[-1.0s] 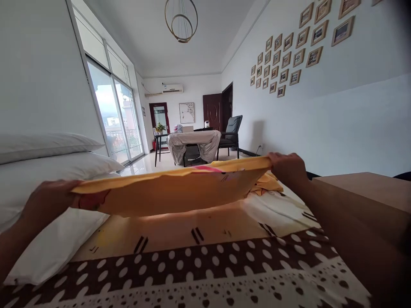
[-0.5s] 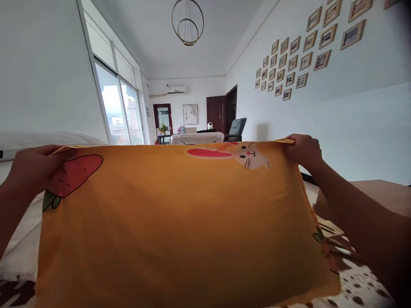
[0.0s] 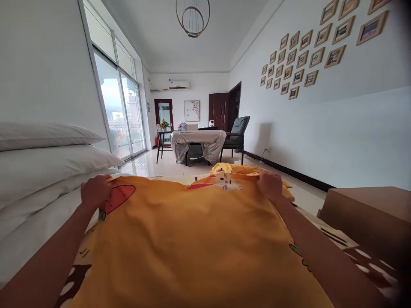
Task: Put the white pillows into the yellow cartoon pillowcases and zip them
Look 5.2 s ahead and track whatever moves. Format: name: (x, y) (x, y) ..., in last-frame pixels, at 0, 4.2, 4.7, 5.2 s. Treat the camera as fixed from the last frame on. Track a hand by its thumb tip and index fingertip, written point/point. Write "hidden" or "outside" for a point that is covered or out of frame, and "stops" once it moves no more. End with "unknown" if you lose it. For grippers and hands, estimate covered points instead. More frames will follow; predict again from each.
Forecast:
pillow in yellow cartoon pillowcase: (189, 244) (195, 243) (195, 237) (194, 239)
right hand: (261, 176)/(258, 174) (229, 198)/(231, 199) (201, 207)/(203, 213) (227, 202)/(225, 204)

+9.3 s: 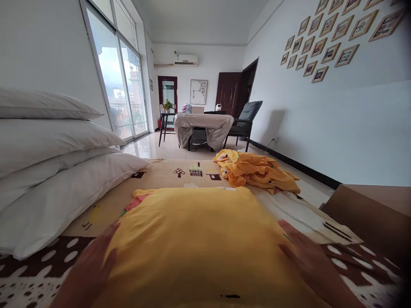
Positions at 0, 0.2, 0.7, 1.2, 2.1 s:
left hand: (119, 245)/(121, 223) (170, 224)/(171, 207) (129, 228)/(141, 211) (173, 197)/(173, 194) (193, 211)/(193, 195)
right hand: (280, 248)/(278, 227) (230, 226)/(226, 209) (247, 217)/(246, 204) (220, 196)/(220, 191) (211, 223)/(207, 206)

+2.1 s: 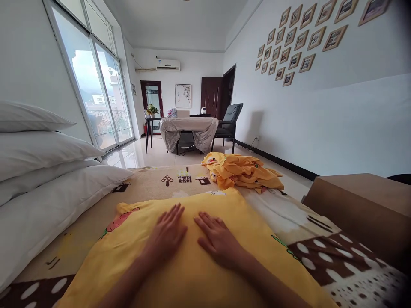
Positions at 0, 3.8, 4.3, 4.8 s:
right hand: (201, 239)/(196, 218) (250, 161)/(248, 164) unknown

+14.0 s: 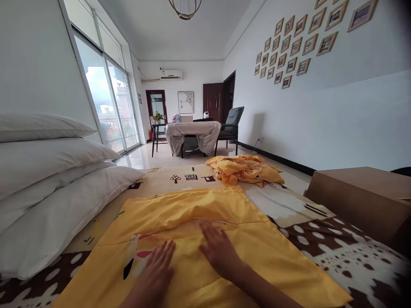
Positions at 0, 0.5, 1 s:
right hand: (209, 247)/(204, 225) (284, 256)/(277, 243) (188, 244)/(186, 238)

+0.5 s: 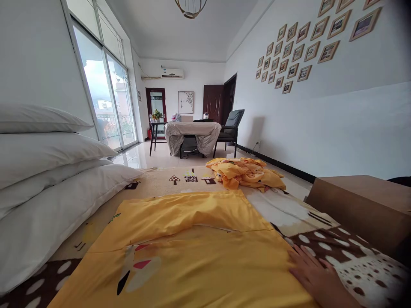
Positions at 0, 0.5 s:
right hand: (288, 265)/(280, 251) (190, 252)/(187, 245)

